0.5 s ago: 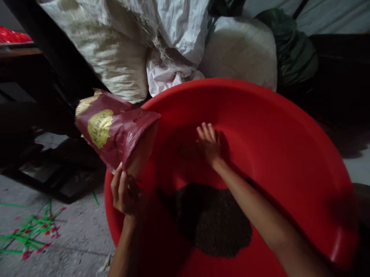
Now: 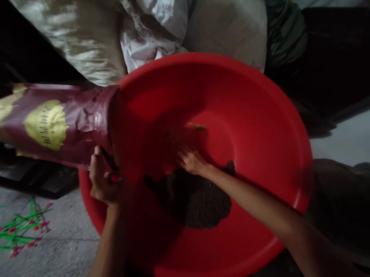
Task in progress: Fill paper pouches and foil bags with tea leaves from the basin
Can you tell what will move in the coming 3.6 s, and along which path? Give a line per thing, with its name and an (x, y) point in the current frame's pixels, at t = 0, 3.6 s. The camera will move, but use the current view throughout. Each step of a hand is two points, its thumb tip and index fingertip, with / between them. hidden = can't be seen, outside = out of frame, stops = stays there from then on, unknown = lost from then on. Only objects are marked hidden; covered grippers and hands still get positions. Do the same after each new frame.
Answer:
maroon paper pouch with gold label: (64, 127) (142, 192)
left hand: (117, 164)/(90, 154) (113, 219)/(114, 216)
right hand: (177, 159)/(172, 149) (184, 210)/(173, 190)

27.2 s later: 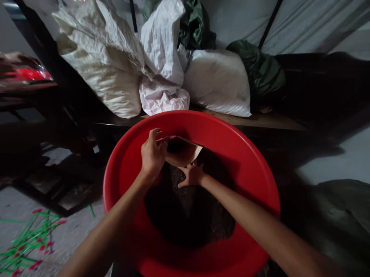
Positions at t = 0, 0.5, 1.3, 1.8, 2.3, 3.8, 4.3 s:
maroon paper pouch with gold label: (179, 152) (183, 149) (184, 145) (187, 151) (186, 150) (177, 165) (177, 165)
large red plastic basin: (191, 196) (191, 196) (191, 196) (191, 196) (191, 196) (186, 190) (181, 183)
left hand: (164, 139)/(163, 128) (169, 140)/(172, 135) (166, 143)/(169, 137) (170, 147)/(175, 138) (172, 144)/(177, 137) unknown
right hand: (179, 184)/(179, 164) (178, 202)/(171, 186) (210, 147)/(210, 144) (194, 178)/(199, 164) (188, 220)/(176, 202) (247, 239)/(247, 230) (265, 273)/(258, 273)

